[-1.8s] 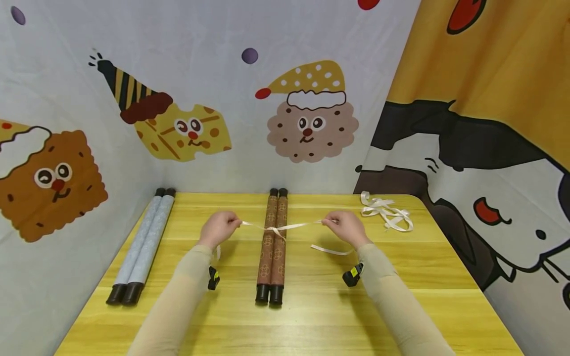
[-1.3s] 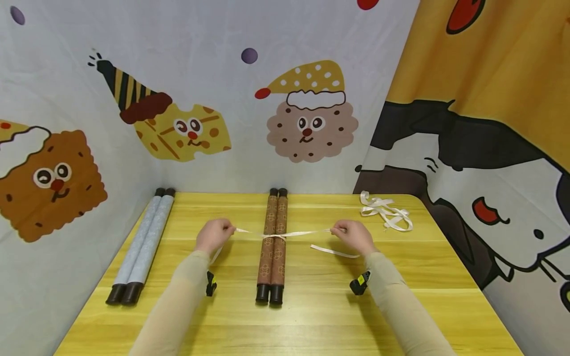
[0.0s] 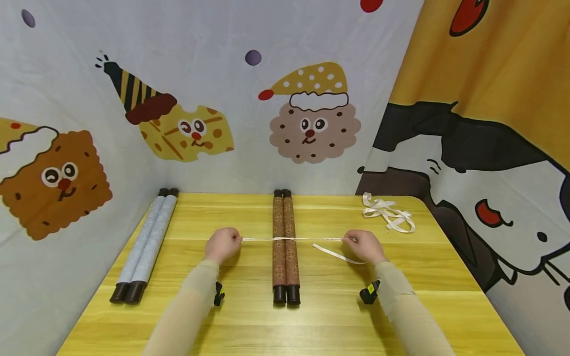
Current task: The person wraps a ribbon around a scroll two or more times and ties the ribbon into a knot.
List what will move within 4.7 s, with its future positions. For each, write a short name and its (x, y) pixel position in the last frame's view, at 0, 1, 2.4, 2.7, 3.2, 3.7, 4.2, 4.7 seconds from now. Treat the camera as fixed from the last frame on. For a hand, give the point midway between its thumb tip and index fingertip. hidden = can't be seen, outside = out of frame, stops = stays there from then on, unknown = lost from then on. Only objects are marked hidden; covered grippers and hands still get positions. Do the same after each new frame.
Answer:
left hand: (240, 243) (242, 240) (258, 242) (261, 255) (256, 248) (265, 231) (272, 233) (275, 232)

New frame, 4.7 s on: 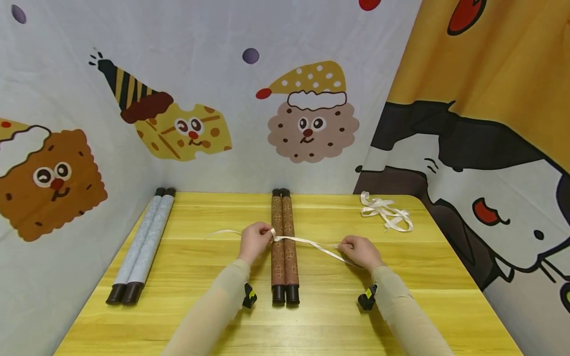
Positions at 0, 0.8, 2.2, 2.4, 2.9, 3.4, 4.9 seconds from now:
left hand: (274, 232) (274, 232) (275, 235) (275, 234) (275, 235) (277, 233) (260, 232)
right hand: (342, 248) (333, 258) (299, 206) (283, 206) (273, 216) (277, 226) (276, 237)

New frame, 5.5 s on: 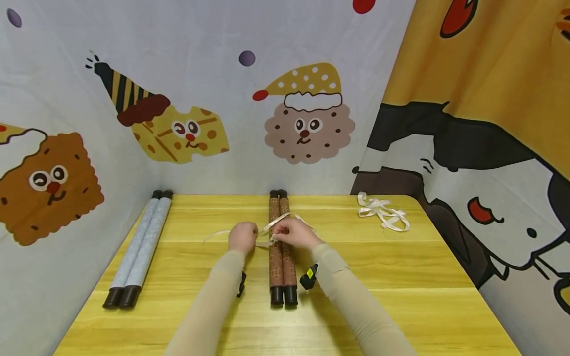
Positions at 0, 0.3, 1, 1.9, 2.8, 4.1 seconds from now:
left hand: (257, 234) (255, 228) (230, 214) (191, 213) (291, 255) (277, 235)

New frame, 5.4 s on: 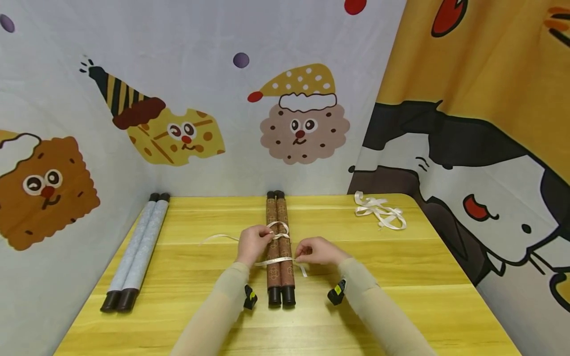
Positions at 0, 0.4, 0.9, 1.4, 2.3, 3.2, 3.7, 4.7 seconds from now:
left hand: (274, 235) (273, 235) (271, 235) (271, 236) (271, 238) (269, 245) (269, 248) (267, 238)
right hand: (298, 260) (297, 266) (314, 249) (341, 236) (361, 232) (361, 236) (362, 238) (357, 238)

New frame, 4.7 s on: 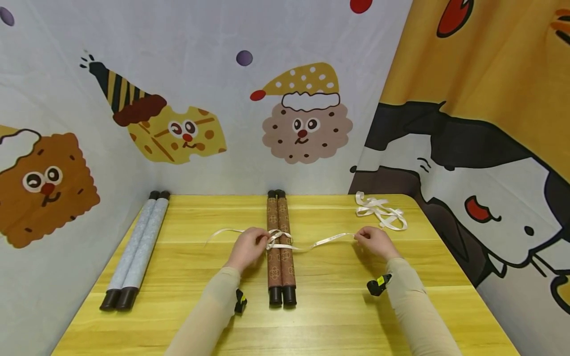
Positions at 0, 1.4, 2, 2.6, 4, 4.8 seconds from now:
right hand: (359, 239) (363, 238) (372, 239) (339, 234) (295, 251) (293, 238)

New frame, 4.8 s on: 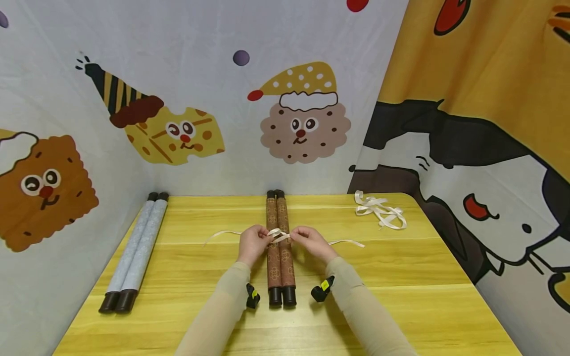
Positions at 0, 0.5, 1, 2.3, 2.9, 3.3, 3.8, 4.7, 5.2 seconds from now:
right hand: (292, 238) (284, 238) (279, 236) (279, 234) (277, 233) (276, 233) (275, 233) (279, 233) (275, 238)

